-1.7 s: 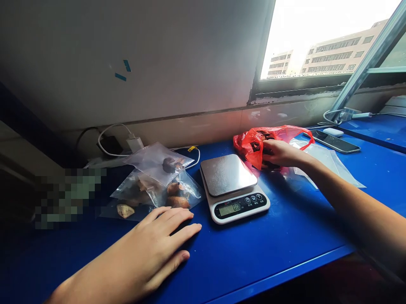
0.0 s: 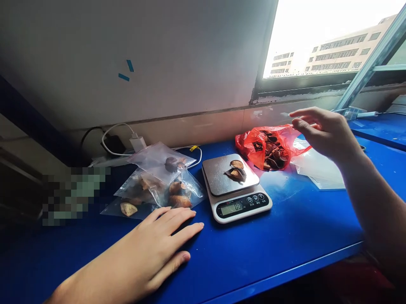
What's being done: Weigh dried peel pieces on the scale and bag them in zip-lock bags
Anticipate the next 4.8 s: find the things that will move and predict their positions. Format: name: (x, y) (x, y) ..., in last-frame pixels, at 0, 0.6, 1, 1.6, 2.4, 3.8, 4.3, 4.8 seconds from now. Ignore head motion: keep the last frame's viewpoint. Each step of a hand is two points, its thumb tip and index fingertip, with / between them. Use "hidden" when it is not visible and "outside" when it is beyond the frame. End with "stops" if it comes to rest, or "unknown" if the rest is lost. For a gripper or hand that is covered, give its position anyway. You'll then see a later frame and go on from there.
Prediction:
narrow dried peel strip: hidden hidden (275, 134) (278, 138) hidden hidden hidden (231, 182)
right hand: (291, 124)/(287, 118) (270, 150)/(265, 148) (277, 137)/(275, 137) (273, 142)/(269, 134) (246, 161)/(234, 160) (243, 175)/(225, 170) (240, 176)/(241, 181) (236, 181)/(235, 187)

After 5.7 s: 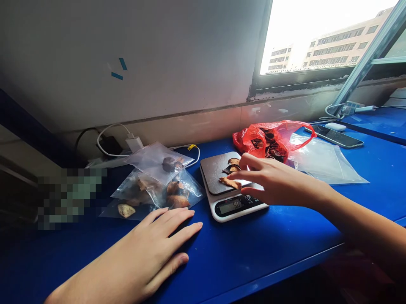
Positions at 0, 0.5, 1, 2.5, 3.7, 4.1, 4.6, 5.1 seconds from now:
narrow dried peel strip: (229, 182) (223, 180) (225, 172) stops
right hand: (243, 189)/(226, 182) (236, 192)/(225, 186) (259, 174)/(237, 157) unknown

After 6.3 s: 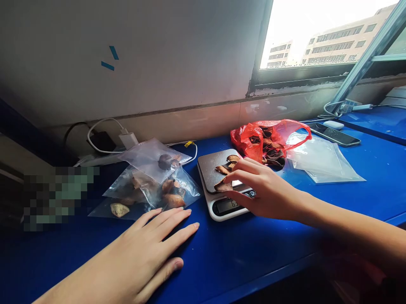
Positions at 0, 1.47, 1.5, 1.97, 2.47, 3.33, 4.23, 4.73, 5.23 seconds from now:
cup-shaped dried peel piece: hidden hidden hidden hidden hidden hidden (243, 148) (244, 150) (222, 162)
right hand: (227, 191)/(224, 190) (239, 191)/(240, 194) (239, 194)/(240, 197) (235, 197)/(224, 194) (274, 130)/(276, 135) (264, 151)/(263, 153) (246, 154)/(247, 162) (243, 155)/(248, 160) (241, 158)/(233, 158)

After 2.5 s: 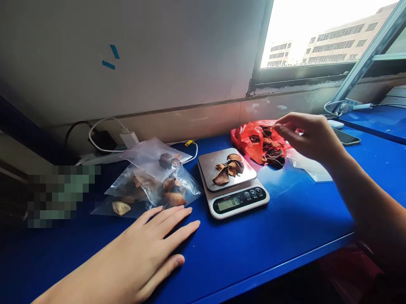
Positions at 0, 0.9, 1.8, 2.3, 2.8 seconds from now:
cup-shaped dried peel piece: hidden hidden (244, 146) (245, 148) (223, 161)
right hand: (275, 129)/(276, 134) (264, 150)/(264, 152) (246, 153)/(248, 161) (243, 154)/(248, 159) (242, 157)/(234, 157)

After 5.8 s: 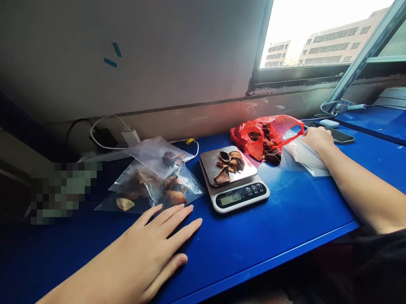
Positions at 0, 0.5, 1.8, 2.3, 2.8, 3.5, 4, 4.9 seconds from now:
clear zip-lock bag: (308, 156) (308, 155) (311, 157) hidden hidden (221, 284) (215, 285) (213, 267)
left hand: (185, 250)/(204, 222) (185, 248)/(206, 221) (185, 252)/(205, 221) (185, 251)/(206, 223) (188, 236)/(207, 208) (189, 236)/(194, 246) (184, 230)/(192, 244) (184, 230)/(191, 219)

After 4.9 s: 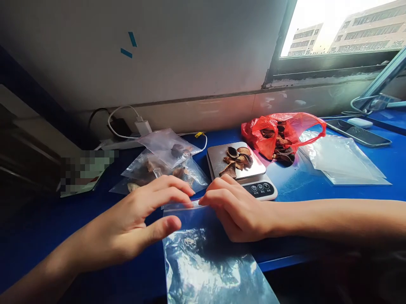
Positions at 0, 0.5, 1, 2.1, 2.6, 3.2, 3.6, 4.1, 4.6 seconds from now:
clear zip-lock bag: (209, 258) (180, 253) (192, 216) (176, 211) (177, 214) stops
curved dried peel piece: (244, 160) (244, 160) (244, 160) (244, 160) (244, 159) (207, 208) (204, 204) (204, 200) (199, 210)
triangular dried peel piece: (228, 171) (228, 171) (228, 171) (228, 171) (228, 171) (228, 171) (228, 171) (223, 184) (218, 196)
left hand: (183, 220)/(192, 210) (171, 181)/(171, 186) (204, 238)/(204, 180) (197, 217)/(195, 185) (191, 222)/(190, 192) (204, 227)/(202, 191) (196, 221)/(194, 190) (195, 222)/(176, 204) (201, 224)/(188, 206)
right hand: (218, 206)/(201, 207) (210, 209)/(197, 206) (207, 208)/(203, 213) (262, 141)/(261, 137) (248, 161)/(255, 167) (219, 215)/(216, 220) (234, 168)/(231, 164) (230, 179)/(229, 183) (228, 186)/(223, 190)

